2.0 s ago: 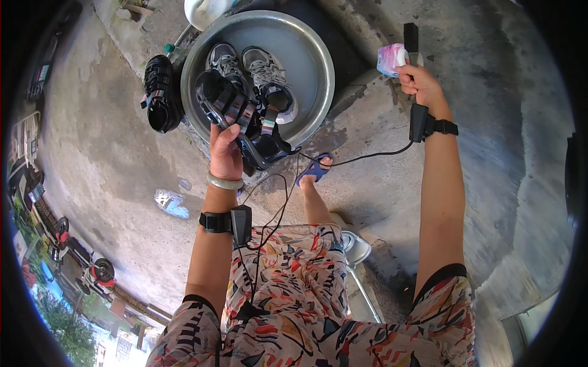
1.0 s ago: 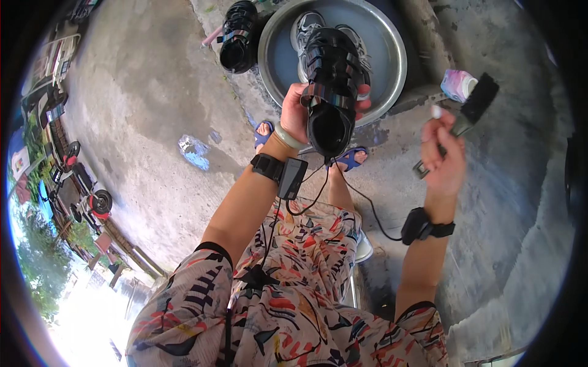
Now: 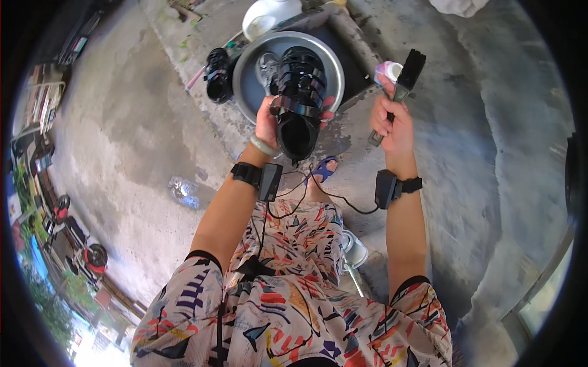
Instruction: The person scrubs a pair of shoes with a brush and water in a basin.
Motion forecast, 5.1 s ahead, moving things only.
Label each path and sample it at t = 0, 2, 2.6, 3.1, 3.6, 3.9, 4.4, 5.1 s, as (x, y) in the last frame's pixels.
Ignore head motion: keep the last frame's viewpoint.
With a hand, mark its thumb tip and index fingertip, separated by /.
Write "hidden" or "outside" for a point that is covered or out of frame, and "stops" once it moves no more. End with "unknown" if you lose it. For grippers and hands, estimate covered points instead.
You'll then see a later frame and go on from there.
black strapped sandal: (300, 101) (248, 159) (232, 139) (224, 142) (184, 134) (174, 151) (162, 166) (184, 143)
green shoe brush with black bristles: (399, 94) (262, 91) (265, 87) (247, 82) (251, 82) (175, 178) (148, 164) (183, 171)
left hand: (278, 92)/(317, 90) (226, 140)/(275, 138) (187, 165)/(205, 159) (172, 153)/(208, 142) (155, 158)/(175, 127) (144, 173)/(165, 136) (142, 181)/(152, 149) (160, 165)/(176, 137)
right hand: (385, 100)/(378, 76) (286, 117)/(260, 126) (248, 115)/(243, 103) (236, 127)/(225, 104) (250, 102)/(247, 100) (193, 188)/(168, 155) (172, 164)/(142, 156) (212, 178)/(181, 168)

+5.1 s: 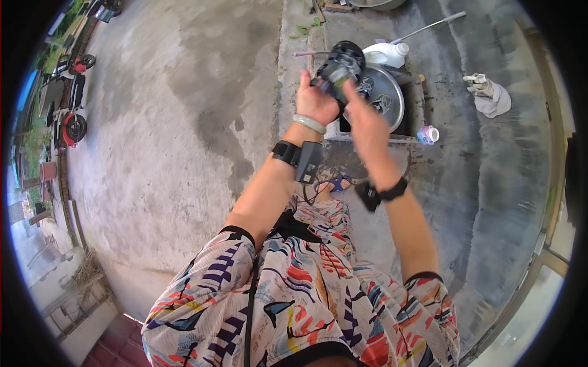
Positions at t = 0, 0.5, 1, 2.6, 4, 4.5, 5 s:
black strapped sandal: (338, 73) (280, 72) (177, 91) (88, 241) (77, 285) (76, 281) (53, 249)
green shoe brush with black bristles: (343, 83) (300, 53) (173, 91) (82, 244) (77, 286) (68, 284) (43, 242)
left hand: (299, 69)/(336, 65) (237, 75)/(259, 57) (159, 112)/(166, 85) (99, 266)/(84, 244) (93, 309)/(75, 286) (89, 305)/(70, 282) (65, 282)/(48, 250)
right hand: (353, 104)/(351, 80) (299, 82)/(294, 60) (193, 95)/(176, 84) (83, 231)/(79, 243) (74, 273)/(71, 283) (69, 271)/(63, 278) (53, 234)/(44, 242)

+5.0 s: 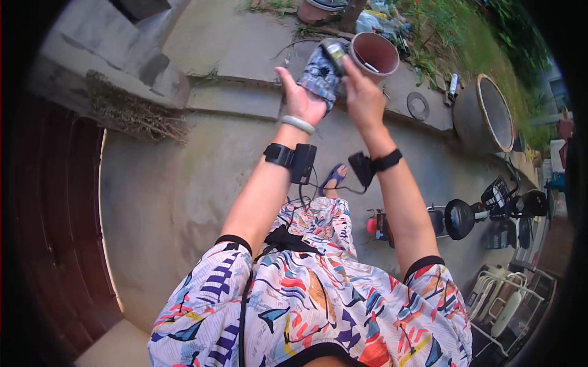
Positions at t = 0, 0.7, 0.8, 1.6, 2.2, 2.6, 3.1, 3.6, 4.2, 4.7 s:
black strapped sandal: (321, 75) (323, 49) (322, 50) (328, 54) (324, 47) (340, 47) (340, 45) (332, 63) (339, 67) (326, 55)
green shoe brush with black bristles: (339, 62) (335, 33) (330, 44) (338, 38) (331, 50) (356, 20) (361, 40) (341, 51) (347, 51) (349, 41)
left hand: (270, 70)/(320, 60) (292, 41)/(324, 37) (292, 41)/(322, 35) (298, 53)/(317, 41) (299, 54)/(317, 42) (313, 44)/(334, 39) (324, 38)/(340, 38) (354, 74)/(348, 83) (355, 79)/(358, 83) (348, 67)/(346, 73)
right hand: (341, 87)/(339, 65) (345, 59)/(342, 38) (340, 62)/(337, 41) (345, 63)/(341, 41) (343, 66)/(338, 45) (361, 42)/(360, 23) (367, 53)/(367, 35) (357, 62)/(348, 49) (362, 63)/(354, 47) (362, 52)/(356, 38)

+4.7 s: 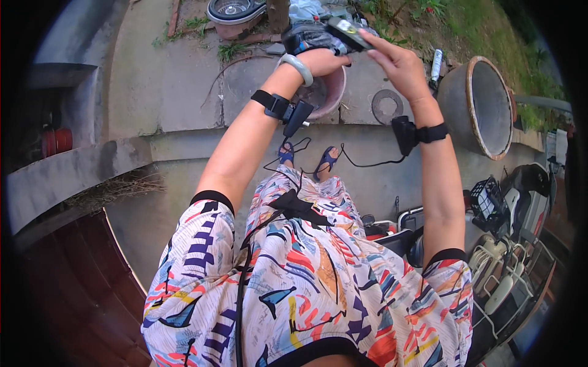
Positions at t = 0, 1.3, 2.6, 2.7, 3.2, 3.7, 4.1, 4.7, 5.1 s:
black strapped sandal: (315, 40) (398, 34) (399, 37) (406, 39) (395, 17) (303, 5) (217, 41) (128, 86) (101, 103)
green shoe brush with black bristles: (353, 37) (432, 37) (414, 31) (414, 26) (440, 20) (342, 9) (281, 34) (134, 58) (88, 91)
left hand: (345, 62)/(340, 64) (421, 53)/(415, 53) (426, 55)/(422, 55) (429, 56)/(425, 56) (406, 25)/(402, 24) (280, 10)/outside (200, 54)/(203, 42) (115, 85)/(126, 78) (95, 95)/(106, 89)
right hand: (370, 55)/(364, 34) (443, 47)/(436, 33) (434, 43)/(423, 29) (436, 40)/(425, 26) (447, 37)/(445, 23) (349, 26)/(347, 7) (272, 39)/(269, 50) (138, 66)/(142, 67) (95, 92)/(88, 87)

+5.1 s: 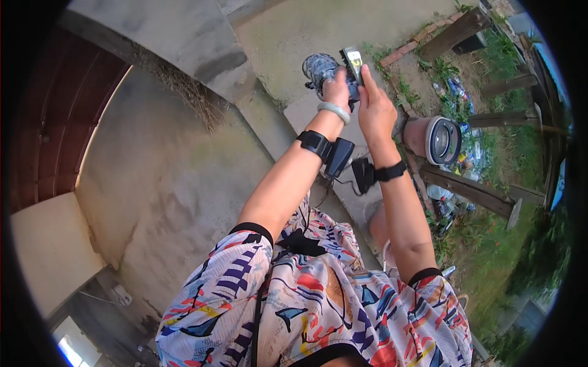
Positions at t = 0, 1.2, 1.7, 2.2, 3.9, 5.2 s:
black strapped sandal: (329, 77) (462, 41) (482, 45) (486, 38) (496, 52) (492, 51)
green shoe brush with black bristles: (356, 69) (491, 38) (506, 42) (503, 33) (509, 35) (502, 62)
left hand: (339, 64)/(349, 75) (455, 24)/(465, 29) (477, 35)/(487, 40) (489, 35)/(494, 41) (496, 47)/(501, 51) (483, 45)/(484, 47)
right hand: (360, 92)/(362, 69) (489, 53)/(495, 40) (502, 50)/(509, 46) (501, 38)/(506, 35) (504, 41)/(513, 40) (494, 48)/(498, 69)

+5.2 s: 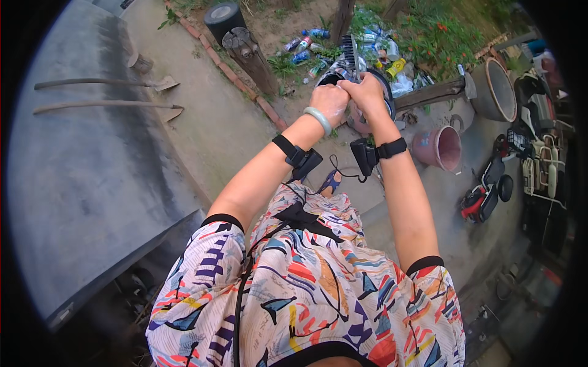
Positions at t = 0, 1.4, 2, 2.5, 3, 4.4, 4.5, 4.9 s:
black strapped sandal: (337, 81) (300, 79) (318, 68) (329, 75) (310, 70) (324, 64) (305, 60) (316, 61)
green shoe brush with black bristles: (351, 64) (327, 93) (336, 81) (348, 74) (330, 91) (345, 73) (338, 96) (344, 92)
left hand: (338, 104)/(338, 101) (282, 70)/(309, 69) (307, 60)/(317, 56) (317, 66)/(323, 61) (303, 64)/(324, 66) (311, 56)/(320, 53) (304, 54)/(311, 50) (312, 61)/(312, 53)
right hand: (338, 82)/(358, 75) (345, 107)/(333, 88) (347, 94)/(340, 84) (348, 88)/(343, 79) (341, 91)/(336, 88) (346, 83)/(345, 78) (346, 94)/(344, 88) (352, 99)/(347, 86)

